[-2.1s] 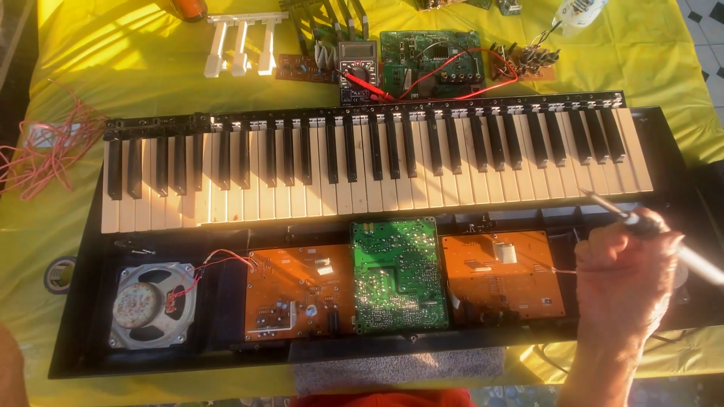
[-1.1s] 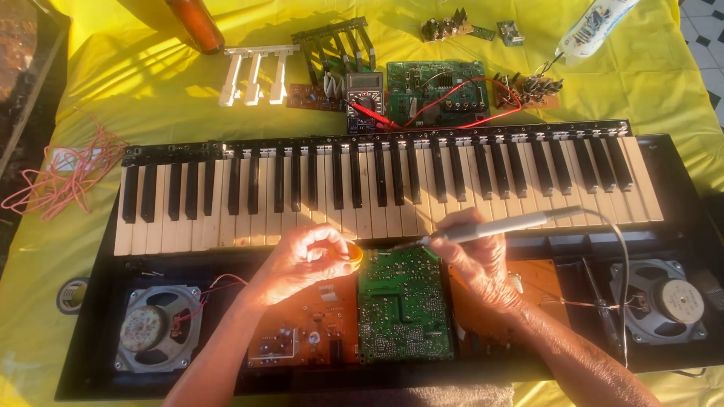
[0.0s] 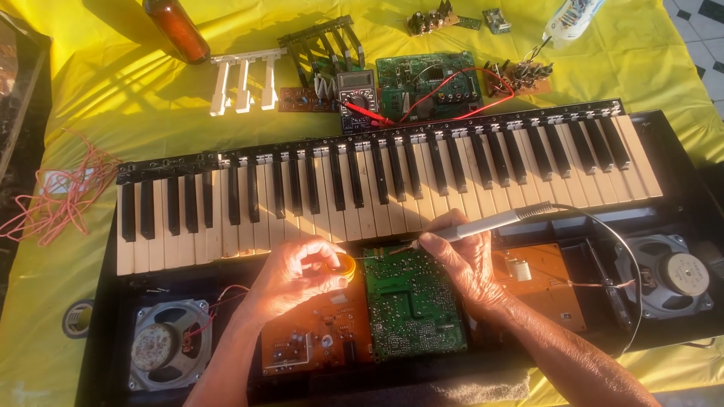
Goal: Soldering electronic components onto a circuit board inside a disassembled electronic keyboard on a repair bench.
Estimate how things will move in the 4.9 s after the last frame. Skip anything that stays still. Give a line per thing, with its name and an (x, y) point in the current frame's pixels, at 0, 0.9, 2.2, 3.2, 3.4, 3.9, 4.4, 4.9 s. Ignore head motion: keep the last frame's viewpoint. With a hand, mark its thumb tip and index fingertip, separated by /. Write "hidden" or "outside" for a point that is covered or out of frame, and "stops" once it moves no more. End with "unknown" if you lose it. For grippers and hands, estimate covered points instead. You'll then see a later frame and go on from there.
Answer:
grey soldering iron: (462, 231) (459, 234) (458, 235) (455, 237) (457, 238) (461, 236) (481, 231) (476, 233)
left hand: (346, 281)/(340, 271) (348, 282)/(343, 271) (345, 281)/(341, 270) (345, 283)/(340, 272) (345, 282)/(340, 271) (345, 283)/(340, 270) (358, 289)/(355, 273) (362, 291)/(358, 275)
right hand: (420, 235)/(423, 233) (414, 238)/(418, 233) (413, 240)/(418, 233) (408, 243)/(414, 233) (411, 243)/(416, 233) (414, 241)/(419, 235) (434, 236)/(437, 236) (428, 240)/(433, 238)

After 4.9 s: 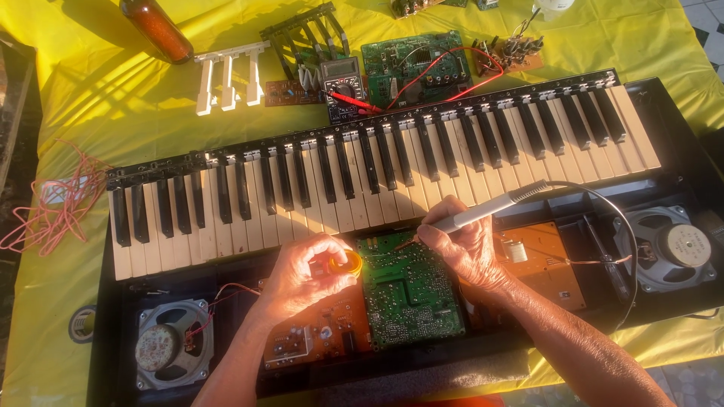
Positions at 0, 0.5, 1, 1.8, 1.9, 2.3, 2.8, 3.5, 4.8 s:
grey soldering iron: (466, 216) (465, 219) (474, 215) (490, 207) (479, 209) (474, 210) stops
small yellow solder wire spool: (345, 262) (346, 265) (349, 265) (354, 257) (356, 258) (354, 258) (353, 259) (360, 259) (361, 263)
left hand: (354, 281)/(349, 266) (355, 281)/(350, 267) (350, 282)/(346, 266) (352, 273)/(356, 257) (354, 274)/(357, 258) (356, 273)/(357, 258) (357, 274)/(358, 259) (362, 275)/(363, 260) (364, 280)/(363, 265)
right hand: (418, 226)/(424, 224) (417, 228)/(422, 231) (427, 225)/(435, 227) (436, 213)/(445, 217) (430, 214)/(440, 219) (426, 218)/(434, 220) (424, 218)/(433, 221) (427, 217)/(436, 220) (428, 225)/(436, 225)

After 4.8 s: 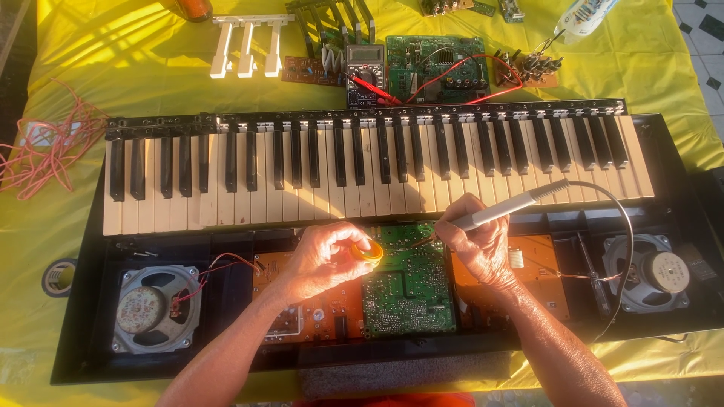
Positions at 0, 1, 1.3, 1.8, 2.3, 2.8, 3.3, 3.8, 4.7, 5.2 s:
grey soldering iron: (483, 215) (476, 221) (470, 222) (470, 222) (478, 221) (514, 206) (501, 213) (509, 210) (508, 212) (504, 212)
small yellow solder wire spool: (368, 250) (354, 247) (353, 249) (354, 247) (350, 246) (370, 243) (379, 234) (373, 231) (381, 243) (389, 244)
left hand: (369, 267)/(370, 252) (356, 266)/(359, 248) (356, 270)/(358, 246) (355, 269)/(358, 243) (351, 267)/(353, 240) (371, 265)/(374, 237) (381, 258)/(382, 230) (378, 252)/(379, 227) (383, 264)/(386, 236) (391, 268)/(393, 241)
right hand: (437, 221)/(444, 222) (429, 225)/(435, 226) (425, 230)/(430, 229) (424, 229)/(430, 228) (429, 223)/(434, 223) (461, 207)/(465, 208) (448, 217)/(453, 217) (457, 210)/(460, 214) (458, 218)/(461, 222) (455, 220)/(461, 223)

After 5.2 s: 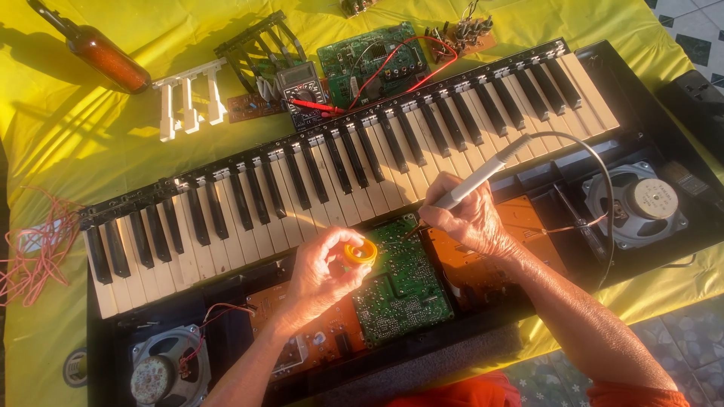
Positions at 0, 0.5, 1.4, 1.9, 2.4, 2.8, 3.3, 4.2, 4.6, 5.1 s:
grey soldering iron: (463, 188) (467, 186) (467, 184) (475, 182) (472, 176) (473, 170) (474, 171) (457, 180) (458, 179) (467, 170)
small yellow solder wire spool: (360, 251) (362, 248) (376, 258) (380, 257) (354, 242) (332, 234) (335, 237) (337, 243) (337, 244) (346, 240)
left hand: (368, 273)/(362, 247) (372, 267)/(364, 240) (386, 271)/(378, 255) (390, 272)/(383, 255) (365, 257)/(354, 234) (342, 253)/(336, 237) (343, 256)/(338, 241) (344, 259)/(337, 248) (344, 259)/(336, 250) (352, 260)/(347, 243)
right hand: (418, 209)/(427, 210) (422, 202)/(431, 202) (432, 202)/(438, 209) (439, 200)/(446, 208) (421, 194)/(423, 185) (440, 177)/(431, 176) (442, 177)/(433, 186) (438, 181)/(428, 179) (439, 182)/(425, 178) (426, 185)/(430, 161)

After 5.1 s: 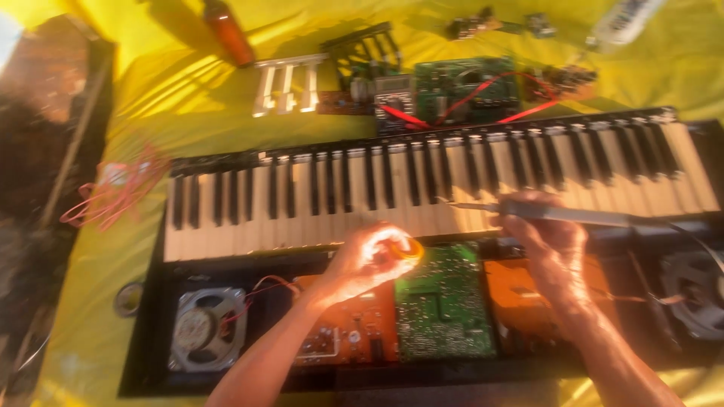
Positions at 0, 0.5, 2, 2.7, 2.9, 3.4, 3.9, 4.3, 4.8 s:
grey soldering iron: (552, 213) (588, 206) (561, 226) (555, 228) (554, 229) (550, 228) (539, 230) stops
small yellow solder wire spool: (408, 249) (406, 253) (429, 268) (432, 269) (428, 266) (422, 266) (415, 268) (412, 262) (412, 260)
left hand: (410, 270)/(409, 252) (412, 271)/(409, 255) (434, 285)/(431, 269) (437, 287)/(436, 264) (435, 284)/(432, 265) (429, 280)/(425, 262) (421, 285)/(420, 261) (417, 279)/(416, 256) (419, 278)/(417, 254)
right hand: (503, 216)/(513, 194) (532, 198)/(540, 183) (520, 231)/(520, 235) (516, 233)/(514, 239) (511, 235)/(509, 240) (506, 235)/(505, 237) (494, 239)/(495, 236) (489, 239)/(492, 233) (487, 242)/(490, 235)

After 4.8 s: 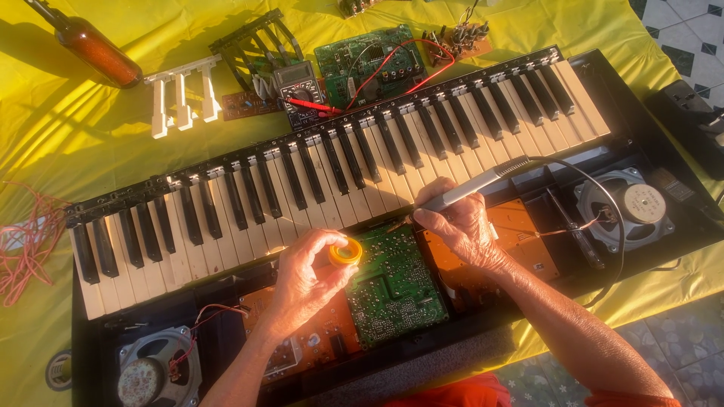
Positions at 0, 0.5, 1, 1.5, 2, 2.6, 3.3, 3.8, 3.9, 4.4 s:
grey soldering iron: (455, 193) (450, 196) (452, 196) (449, 199) (450, 199) (445, 204) (441, 203) (436, 206) (434, 207) (418, 200)
small yellow solder wire spool: (345, 251) (342, 254) (344, 259) (338, 258) (339, 261) (337, 265) (324, 258) (321, 261) (320, 261) (316, 255)
left hand: (356, 267)/(348, 244) (354, 270)/(346, 245) (354, 275)/(347, 247) (346, 276)/(341, 247) (348, 280)/(341, 247) (343, 285)/(340, 252) (333, 278)/(329, 248) (329, 282)/(326, 252) (327, 281)/(324, 251) (324, 276)/(320, 245)
right hand: (414, 215)/(416, 206) (409, 217)/(411, 207) (410, 218)/(411, 209) (407, 220)/(406, 210) (408, 222)/(409, 211) (405, 227)/(404, 216) (400, 225)/(399, 213) (398, 229)/(397, 216) (396, 230)/(394, 218) (382, 222)/(381, 212)

